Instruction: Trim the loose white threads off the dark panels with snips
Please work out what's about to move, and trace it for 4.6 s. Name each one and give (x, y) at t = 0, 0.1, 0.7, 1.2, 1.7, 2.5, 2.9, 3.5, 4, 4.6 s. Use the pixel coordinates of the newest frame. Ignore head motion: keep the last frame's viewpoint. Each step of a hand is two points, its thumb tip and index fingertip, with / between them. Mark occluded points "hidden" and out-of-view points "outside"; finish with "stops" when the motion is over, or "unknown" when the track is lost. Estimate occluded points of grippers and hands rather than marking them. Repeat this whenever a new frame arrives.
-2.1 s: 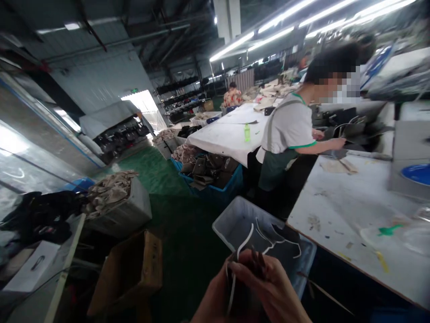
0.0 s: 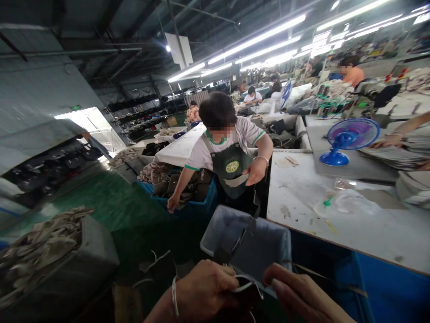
thread snips: (269, 285) (273, 291) (258, 291) (242, 291) (232, 284) (257, 251) (237, 238) (251, 224) (241, 227) (248, 210)
bunch of dark white-edged panels: (241, 301) (239, 303) (234, 318) (229, 317) (229, 314) (210, 277) (194, 273) (219, 248) (214, 246) (233, 224)
left hand: (236, 306)/(238, 306) (236, 315)/(235, 313) outside/(242, 322) outside/(239, 315) (222, 313)/(230, 311) (212, 260)/(217, 259) (200, 242)/(206, 238) (220, 240)/(219, 242) (223, 225)/(221, 229) (236, 249)/(240, 244)
right hand: (270, 280)/(269, 302) (274, 280)/(275, 307) (254, 282)/(261, 309) (237, 281)/(249, 305) (232, 280)/(240, 297) (257, 250)/(253, 253) (229, 256)/(223, 242) (240, 226)/(246, 235) (239, 230)/(235, 219) (239, 208)/(249, 219)

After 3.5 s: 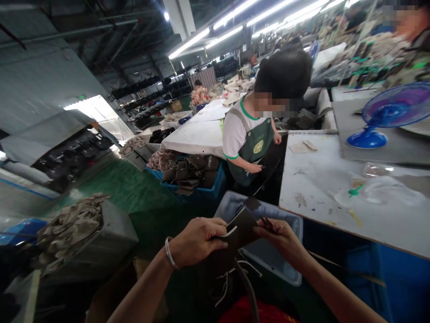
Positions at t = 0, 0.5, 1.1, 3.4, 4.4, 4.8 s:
thread snips: (267, 224) (253, 225) (264, 207) hidden (294, 219) (321, 216)
bunch of dark white-edged panels: (227, 244) (220, 240) (238, 216) (282, 257) (281, 248) (271, 259)
left hand: (228, 246)/(227, 248) (232, 226)/(230, 229) (247, 249)/(251, 242) (292, 243)/(291, 231) (272, 243)/(275, 239) (263, 251)/(267, 248)
right hand: (254, 226)/(260, 236) (251, 229)/(246, 214) (252, 204)/(264, 217) unknown

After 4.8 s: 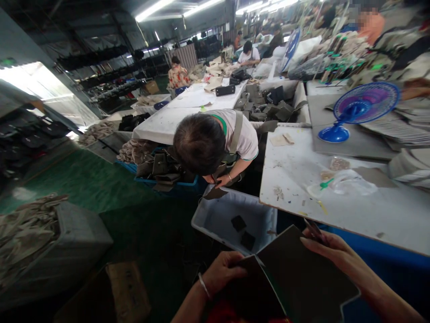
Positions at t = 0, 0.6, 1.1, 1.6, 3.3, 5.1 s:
thread snips: (314, 231) (288, 267) (285, 264) (284, 247) hidden hidden
bunch of dark white-edged panels: (259, 287) (260, 292) (262, 287) (261, 276) (241, 273) (252, 258)
left hand: (250, 276)/(253, 269) (268, 277)/(273, 260) (274, 281)/(280, 264) (274, 261)/(280, 248) (253, 259)/(259, 254) (259, 240)/(257, 238)
right hand: (298, 242)/(297, 246) (298, 266)/(289, 287) (286, 260)/(287, 285) (283, 243)/(282, 263) unknown

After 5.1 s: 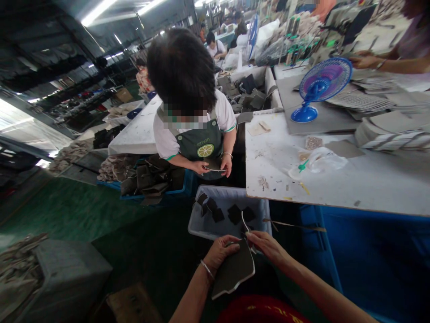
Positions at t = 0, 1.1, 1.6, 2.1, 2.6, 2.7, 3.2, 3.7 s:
thread snips: hidden (265, 226) (270, 233) (258, 252) (253, 232) (255, 232) (253, 222) (263, 228)
bunch of dark white-edged panels: (234, 269) (218, 314) (229, 274) (239, 279) (241, 266) (242, 256) (255, 253) (237, 281)
left hand: (239, 247)/(240, 243) (227, 286)/(233, 276) (234, 255)/(239, 255) (249, 256)/(251, 248) (249, 241)/(248, 239) (246, 231)/(245, 232) (242, 243)/(247, 238) (246, 258)/(248, 260)

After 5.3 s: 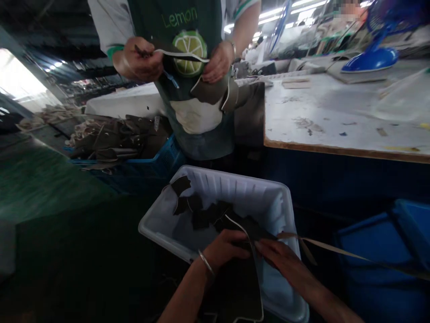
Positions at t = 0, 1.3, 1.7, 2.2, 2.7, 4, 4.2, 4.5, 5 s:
thread snips: (261, 243) (282, 261) (260, 290) (264, 288) (268, 284) (257, 304) (256, 301) (260, 294) (244, 309)
bunch of dark white-edged panels: (236, 283) (251, 322) outside (255, 322) (260, 317) outside outside outside (216, 318)
left hand: (252, 256)/(263, 249) (256, 311)/(258, 296) outside/(267, 295) (264, 320)/(269, 291) (256, 290)/(254, 266) outside/(252, 305) outside/(253, 307) (245, 320)/(252, 295) (237, 306)/(245, 290)
right hand: (256, 243)/(257, 257) (282, 267)/(276, 268) (261, 291)/(264, 307) (262, 287)/(263, 298) (262, 298)/(262, 294) (257, 298)/(261, 316) (255, 297)/(261, 314) (258, 291)/(260, 303) (245, 317)/(249, 319)

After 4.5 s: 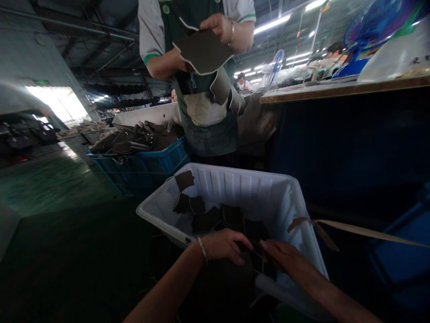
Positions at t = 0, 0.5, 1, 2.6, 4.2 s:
thread snips: (263, 248) (243, 260) (240, 249) (240, 250) (284, 239)
bunch of dark white-edged panels: (228, 278) (209, 238) (220, 222) (225, 240) (244, 287)
left hand: (244, 268)/(254, 252) (233, 223)/(243, 213) (249, 212)/(257, 204) (245, 206)/(242, 203) (240, 272)/(236, 250)
right hand: (261, 240)/(264, 262) (245, 265)/(250, 273) (241, 252)/(247, 262) (232, 242)/(239, 260) (276, 255)/(271, 252)

